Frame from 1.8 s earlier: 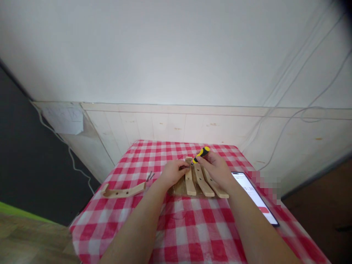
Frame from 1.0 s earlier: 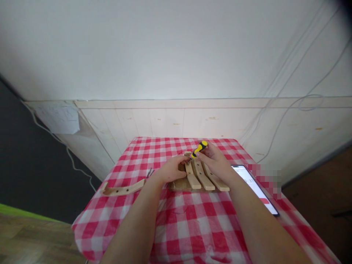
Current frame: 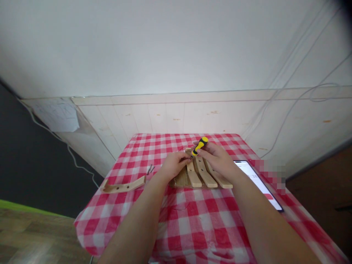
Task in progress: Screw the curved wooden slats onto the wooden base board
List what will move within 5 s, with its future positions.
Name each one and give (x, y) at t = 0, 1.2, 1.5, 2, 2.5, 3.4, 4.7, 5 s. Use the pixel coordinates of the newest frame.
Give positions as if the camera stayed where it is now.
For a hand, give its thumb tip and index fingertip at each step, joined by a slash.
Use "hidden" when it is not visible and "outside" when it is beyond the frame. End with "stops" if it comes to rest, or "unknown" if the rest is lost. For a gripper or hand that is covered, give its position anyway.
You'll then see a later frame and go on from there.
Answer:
right hand: (197, 149)/(193, 149) (194, 151)/(196, 150) (196, 152)/(194, 145) (195, 150)/(195, 147) (196, 150)/(195, 148) (195, 151)/(197, 144) (204, 143)/(202, 137) (206, 142)/(202, 133)

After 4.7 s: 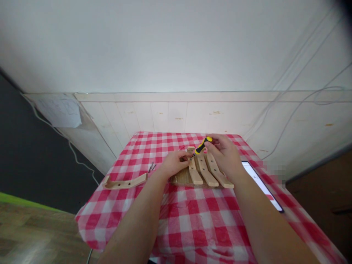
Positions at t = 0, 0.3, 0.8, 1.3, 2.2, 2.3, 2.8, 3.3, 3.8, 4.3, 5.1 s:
yellow and black screwdriver: (202, 146) (203, 145) (204, 147) (204, 146) (205, 147) (203, 146) (201, 145) (200, 146) (198, 144) (194, 143) (194, 145)
right hand: (207, 142)/(204, 136) (208, 141)/(205, 133) (207, 142)/(206, 136) (203, 144)/(207, 138) (205, 143)/(205, 139) (204, 143)/(205, 137) (207, 143)/(203, 133) (206, 141)/(203, 131) (202, 137)/(198, 138) (193, 136)/(192, 140) (192, 136)/(198, 141)

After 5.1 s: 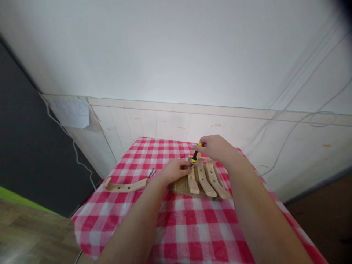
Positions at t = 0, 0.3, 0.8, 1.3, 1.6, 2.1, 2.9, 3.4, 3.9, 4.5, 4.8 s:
right hand: (194, 146)/(199, 151) (196, 147)/(190, 140) (198, 148)/(192, 143) (198, 149)/(195, 146) (198, 150)/(204, 153) (196, 149)/(204, 153) (198, 151)/(203, 155) (197, 149)/(195, 148) (197, 152)/(202, 155) (197, 150)/(203, 155) (200, 153)/(199, 155)

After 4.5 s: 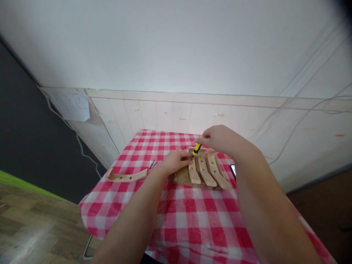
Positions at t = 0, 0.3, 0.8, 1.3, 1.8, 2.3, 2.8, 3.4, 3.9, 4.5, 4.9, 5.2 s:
right hand: (198, 140)/(204, 146) (200, 144)/(200, 146) (199, 143)/(198, 146) (199, 142)/(196, 143) (196, 142)/(197, 146) (197, 140)/(194, 137) (197, 141)/(199, 144) (196, 140)/(197, 142) (199, 140)/(198, 141) (200, 142)/(200, 145) (195, 141)/(194, 139) (193, 141)/(201, 144)

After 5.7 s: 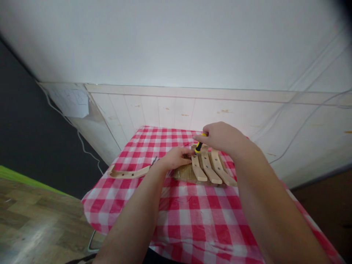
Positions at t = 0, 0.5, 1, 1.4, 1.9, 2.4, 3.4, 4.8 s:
yellow and black screwdriver: (200, 144) (201, 144) (200, 144) (201, 143) (201, 145) (205, 142) (186, 137) (179, 149)
left hand: (191, 162)/(198, 157) (192, 162)/(197, 157) (191, 162)/(198, 158) (192, 162)/(198, 157) (191, 162)/(198, 156) (191, 163)/(198, 155) (179, 147)/(179, 145) (160, 158)/(160, 157)
right hand: (196, 137)/(205, 140) (197, 137)/(206, 139) (198, 138)/(207, 141) (204, 141)/(201, 140) (201, 141)/(206, 142) (206, 137)/(212, 140) (187, 139)/(185, 136) (175, 155)/(171, 154)

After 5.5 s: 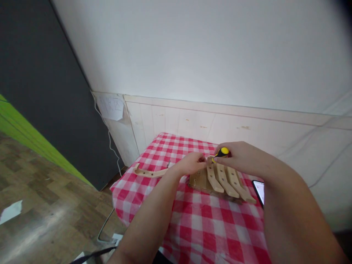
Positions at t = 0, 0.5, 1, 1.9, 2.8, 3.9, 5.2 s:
yellow and black screwdriver: (221, 153) (234, 158) (227, 160) (223, 160) stops
left hand: (205, 165)/(204, 166) (213, 174)/(212, 174) (213, 174)/(211, 174) stops
right hand: (215, 158)/(219, 161) (231, 162)/(230, 163) (230, 165)/(225, 165) (225, 167)/(219, 166) (223, 167)/(220, 167) (222, 166)/(222, 167) (220, 164)/(222, 166)

